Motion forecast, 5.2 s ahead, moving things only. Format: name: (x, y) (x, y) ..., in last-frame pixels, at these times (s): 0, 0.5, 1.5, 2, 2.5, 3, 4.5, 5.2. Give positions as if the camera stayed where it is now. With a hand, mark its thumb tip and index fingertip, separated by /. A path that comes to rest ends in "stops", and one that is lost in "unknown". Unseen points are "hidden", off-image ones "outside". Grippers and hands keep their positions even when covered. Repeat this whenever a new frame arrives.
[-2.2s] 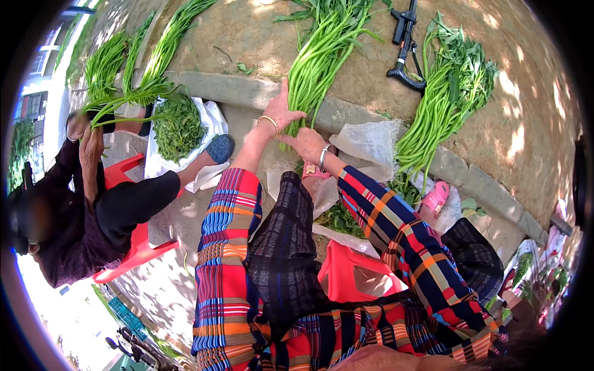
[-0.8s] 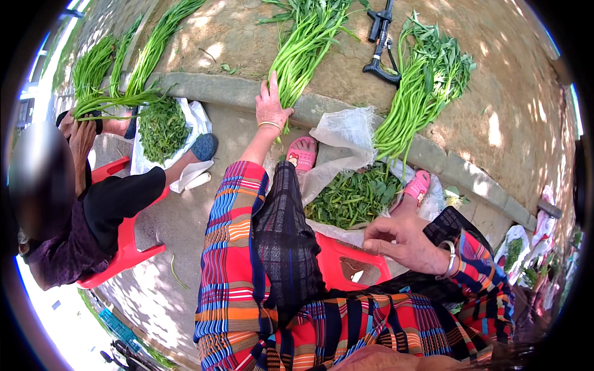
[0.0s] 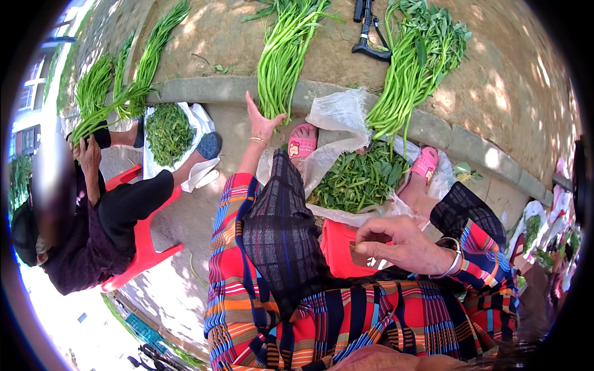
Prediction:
bunch of water spinach: (283, 56) (287, 37) stops
bunch of water spinach: hidden hidden (422, 70) (427, 72) (443, 86) (425, 77) (464, 101) (428, 85)
left hand: (287, 115)/(245, 92) (245, 93)/(228, 86) (396, 122)/(386, 98) (391, 102)/(392, 94) (416, 129)/(417, 115) (388, 121)/(388, 104) (437, 129)/(431, 118) (387, 111)/(378, 104)
right hand: (361, 250)/(363, 247) (360, 256)/(363, 247) (358, 259)/(356, 252) (358, 253)/(347, 243) (353, 252)/(344, 246) (357, 253)/(345, 242) (360, 255)/(357, 250) (360, 258)/(353, 248)

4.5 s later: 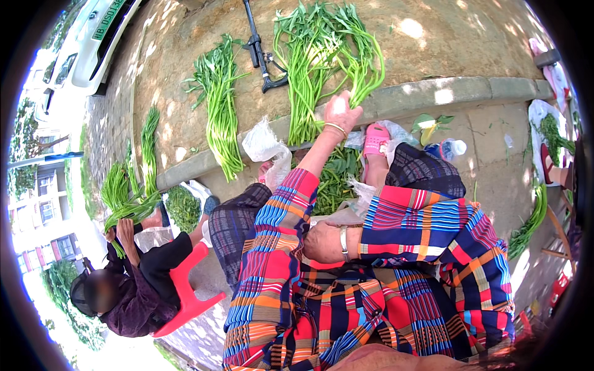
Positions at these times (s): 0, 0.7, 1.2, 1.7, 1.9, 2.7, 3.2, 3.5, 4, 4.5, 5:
bunch of water spinach: (362, 65) (335, 73) (320, 55) (307, 75) (304, 78) (303, 76) (301, 73) (304, 48) (360, 4) (368, 8) (276, 195)
left hand: (355, 108)/(346, 102) (317, 117)/(307, 116) (293, 90)/(287, 88) (295, 117)/(286, 116) (294, 120)/(287, 119) (296, 116)/(292, 115) (290, 114)/(288, 115) (282, 72)/(280, 73) outside (230, 32)/(233, 5) (215, 208)/(213, 189)
right hand: (317, 252)/(316, 248) (314, 254)/(311, 247) (318, 251)/(321, 247) (320, 254)/(321, 249) (320, 255)/(321, 250) (319, 253)/(321, 250) (319, 251)/(319, 246) (312, 232)/(313, 227) (308, 210)/(310, 207) (298, 212)/(298, 199) (286, 260)/(286, 252)

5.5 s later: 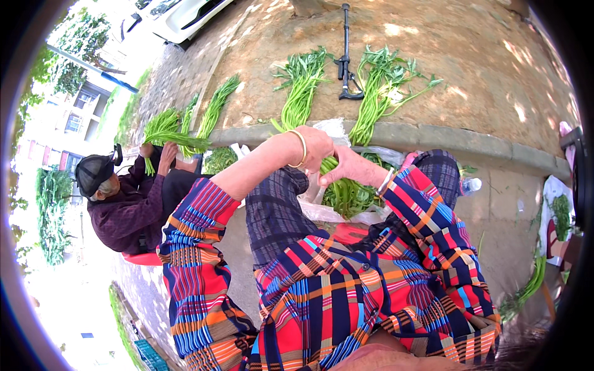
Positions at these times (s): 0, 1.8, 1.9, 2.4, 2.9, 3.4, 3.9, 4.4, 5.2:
bunch of water spinach: (338, 181) (344, 151) (343, 151) (344, 153) (347, 154) (352, 152) (348, 153) stops
left hand: (311, 169)/(320, 159) (317, 123)/(311, 109) (315, 122)/(309, 108) (321, 124)/(323, 125) (324, 125)/(328, 123) (294, 118)/(297, 117) (322, 124)/(326, 124) (330, 134)/(336, 132) (295, 120)/(305, 124)
right hand: (321, 182)/(314, 164) (336, 149)/(330, 145) (334, 150)/(329, 146) (334, 152)/(328, 146) (339, 146)/(332, 136) (343, 138)/(342, 136) (335, 149)/(337, 143) (338, 147)/(339, 139) (333, 151)/(335, 149)

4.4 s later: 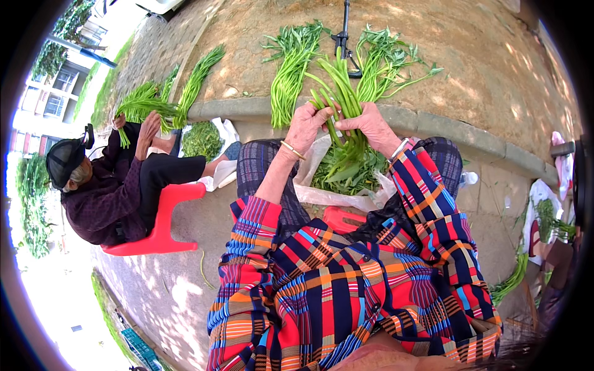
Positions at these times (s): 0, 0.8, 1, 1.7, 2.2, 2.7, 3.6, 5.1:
bunch of water spinach: (350, 130) (348, 134) (340, 133) (336, 134) (337, 133) (343, 132) (394, 103) (349, 128)
left hand: (329, 109)/(335, 108) (290, 91)/(300, 96) (303, 95)/(315, 100) (313, 97)/(313, 101) (315, 99)/(322, 106) (302, 94)/(311, 100) (252, 98)/(260, 100) (321, 103)/(320, 96)
right hand: (337, 124)/(338, 116) (332, 128)/(333, 126) (328, 131)/(327, 126) (326, 135)/(321, 126) (326, 134)/(323, 126) (340, 107)/(340, 105) (388, 85)/(390, 84) (351, 129)/(346, 126)

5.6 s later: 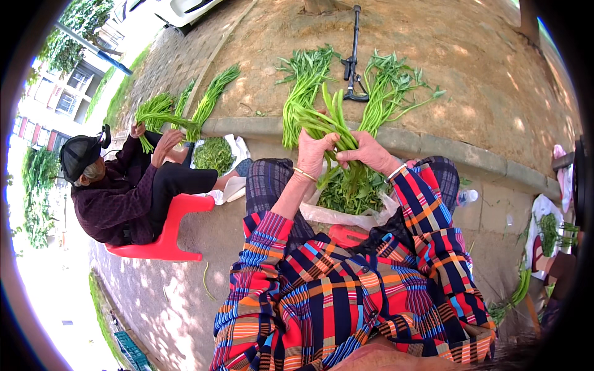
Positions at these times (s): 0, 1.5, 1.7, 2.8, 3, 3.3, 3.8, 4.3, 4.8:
bunch of water spinach: (345, 144) (348, 160) (349, 161) (350, 160) (350, 161) stops
left hand: (336, 131)/(329, 116) (353, 148)/(351, 138) (355, 148)/(355, 144) (356, 150)/(357, 142) (359, 155)/(358, 143) (361, 157)/(360, 144) (356, 155)/(351, 141) (357, 154)/(353, 140) (360, 154)/(358, 144)
right hand: (337, 157)/(334, 151) (350, 127)/(356, 128) (349, 132)/(356, 131) (350, 129)/(354, 128) (353, 124)/(355, 121) (351, 127)/(347, 114) (339, 155)/(337, 118) (339, 147)/(337, 112) (340, 141)/(339, 107)

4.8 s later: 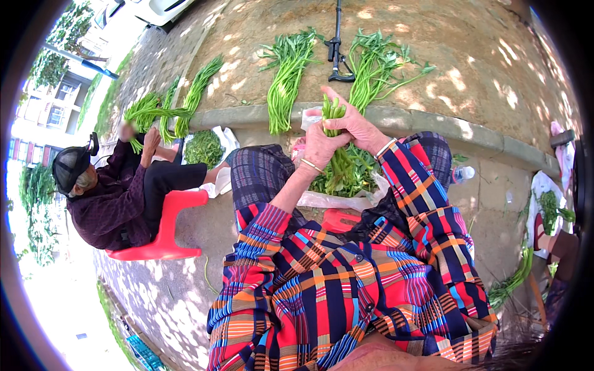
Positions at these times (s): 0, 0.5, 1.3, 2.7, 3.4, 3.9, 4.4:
bunch of water spinach: (339, 148) (339, 149) (338, 153) (348, 143) (345, 133) (348, 144) (360, 144)
left hand: (347, 136)/(344, 126) (350, 139)/(345, 126) (347, 143)/(341, 126) (364, 149)/(350, 113) (358, 141)/(356, 140) (360, 140)/(358, 128) (372, 166)/(377, 145)
right hand: (323, 125)/(321, 90) (324, 131)/(318, 106) (320, 135)/(320, 116) (337, 104)/(347, 94) (373, 99)/(382, 88) (358, 144)/(322, 145) (364, 126)/(363, 122)

